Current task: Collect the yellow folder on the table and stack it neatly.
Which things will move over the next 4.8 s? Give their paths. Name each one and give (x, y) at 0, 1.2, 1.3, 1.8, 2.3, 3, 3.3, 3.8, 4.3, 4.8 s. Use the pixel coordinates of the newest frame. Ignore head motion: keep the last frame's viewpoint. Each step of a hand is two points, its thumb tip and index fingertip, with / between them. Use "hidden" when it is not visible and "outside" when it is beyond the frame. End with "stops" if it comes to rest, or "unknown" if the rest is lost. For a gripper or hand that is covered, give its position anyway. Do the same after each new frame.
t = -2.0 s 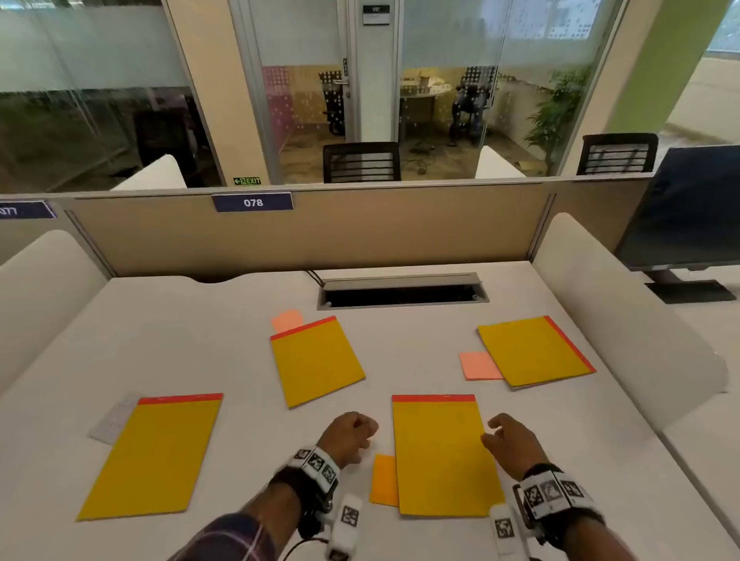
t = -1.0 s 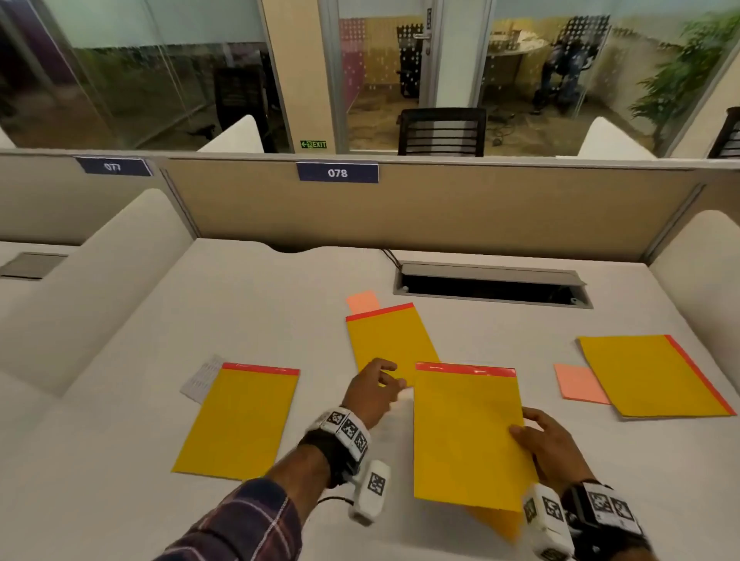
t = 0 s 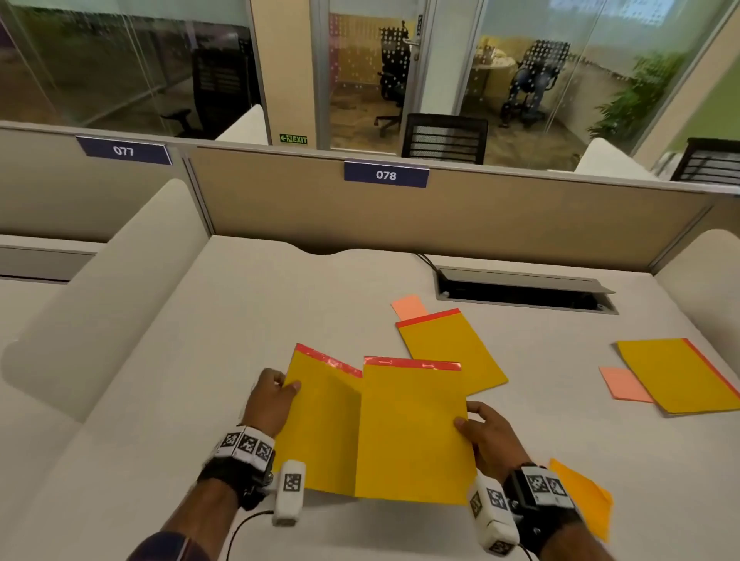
yellow folder with red edge: (413, 429) (361, 396) (359, 395) (370, 396) hidden hidden hidden hidden hidden hidden
yellow folder with red edge: (323, 419) (356, 452) (354, 450) (370, 455) hidden hidden hidden hidden hidden hidden
yellow folder with red edge: (453, 348) (442, 353) (441, 355) (441, 362) (451, 379) (505, 391) (536, 384) (551, 386) (559, 388) (553, 381)
yellow folder with red edge: (679, 375) (679, 375) (679, 375) (679, 375) (679, 375) (679, 375) (679, 375) (670, 374) (661, 373) (730, 347)
left hand: (297, 382)/(287, 386) (333, 375)/(334, 366) (329, 374)/(331, 364) (342, 368)/(342, 362) (424, 380)/(418, 359) (481, 372)/(478, 365) (514, 367)/(517, 357) (532, 368)/(530, 358) (545, 368)/(540, 359) (537, 360)/(532, 352)
right hand: (458, 421)/(454, 409) (459, 359)/(489, 354) (466, 351)/(486, 356) (481, 364)/(484, 362) (475, 393)/(477, 364) (652, 397)/(655, 396) (711, 393)/outside (698, 402)/outside (689, 390)/(733, 393) outside

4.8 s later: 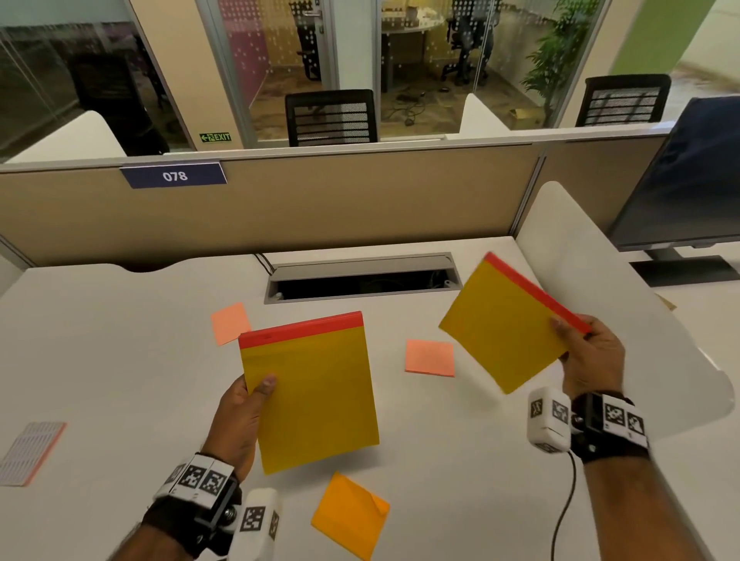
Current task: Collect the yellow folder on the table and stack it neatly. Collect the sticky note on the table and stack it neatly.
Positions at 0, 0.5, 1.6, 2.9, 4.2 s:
yellow folder with red edge: (510, 322) (352, 408) (337, 406) (182, 406) (73, 405)
left hand: (270, 375)/(279, 364) (281, 376)/(306, 371) (297, 416)/(283, 388) (24, 435)/(38, 411) outside
right hand: (551, 318)/(557, 319) (383, 346)/(395, 345) (372, 421)/(369, 379) (129, 445)/(144, 428) (29, 417)/(17, 416)

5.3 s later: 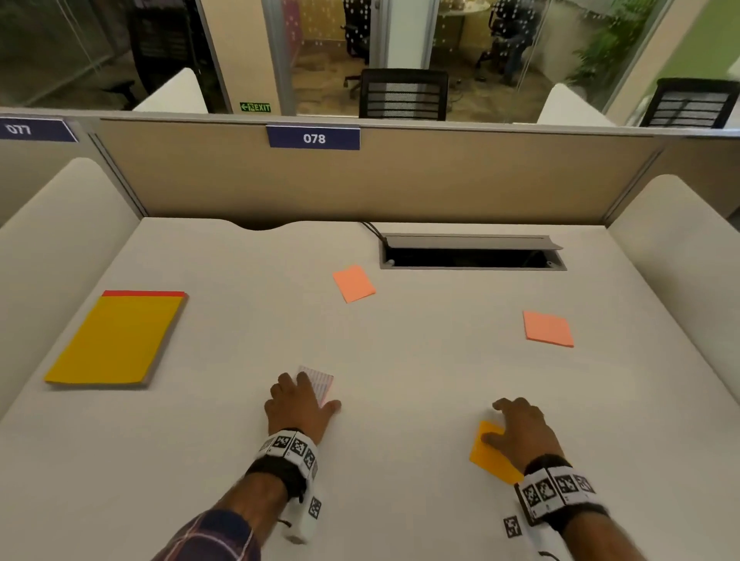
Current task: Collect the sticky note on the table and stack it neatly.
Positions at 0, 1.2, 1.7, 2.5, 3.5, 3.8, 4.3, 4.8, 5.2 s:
orange sticky note pad: (495, 452) (367, 396) (379, 397) (420, 370) (406, 355) (400, 353) (415, 374) (419, 369) (397, 352)
pink sticky note pad with printed back: (313, 385) (336, 389) hidden hidden hidden hidden hidden hidden hidden
pink sticky note pad: (548, 329) (548, 329) (548, 329) (539, 327) (427, 357) (421, 351) (437, 371) (441, 366) (417, 348)
pink sticky note pad: (354, 283) (354, 283) (354, 283) (354, 283) (354, 283) (354, 283) (354, 281) (363, 292) (378, 352)
left hand: (336, 400)/(302, 381) (334, 388)/(344, 377) (364, 372)/(378, 383) (416, 360)/(413, 358) (409, 345)/(417, 347) (379, 310)/(375, 320) (355, 285)/(331, 274) (352, 289)/(340, 282) (376, 324)/(381, 321)
right hand: (487, 437)/(496, 410) (377, 395)/(387, 396) (373, 403)/(386, 389) (554, 340)/(545, 307) (431, 356)/(434, 357) (426, 350)/(430, 352) (440, 368)/(444, 370) (447, 360)/(447, 365) (422, 340)/(425, 346)

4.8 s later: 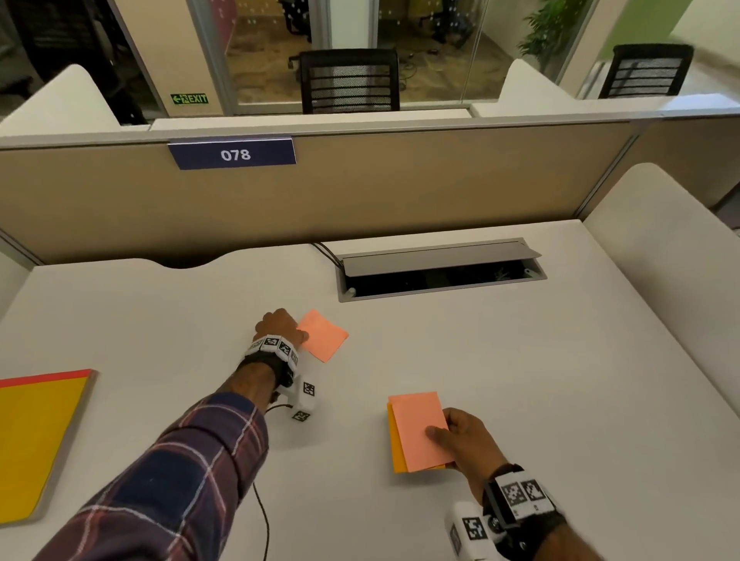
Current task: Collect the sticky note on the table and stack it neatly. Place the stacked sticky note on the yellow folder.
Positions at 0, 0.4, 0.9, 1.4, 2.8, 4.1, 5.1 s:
orange sticky note pad: (395, 440) (365, 433) hidden hidden hidden hidden hidden
pink sticky note pad: (421, 431) (391, 435) (402, 479) (423, 489) (464, 491) outside outside
pink sticky note pad: (321, 335) (343, 430) hidden hidden hidden hidden hidden
left hand: (308, 336)/(292, 327) (337, 394)/(342, 390) (377, 431)/(374, 421) (397, 476)/(412, 463) (404, 475)/(419, 467) (34, 498)/(33, 494) outside
right hand: (427, 429)/(428, 429) (395, 416)/(399, 417) (404, 461)/(396, 433) (432, 465)/(414, 452) (460, 460)/(447, 450) (117, 491)/(113, 493) (15, 438)/(24, 431)

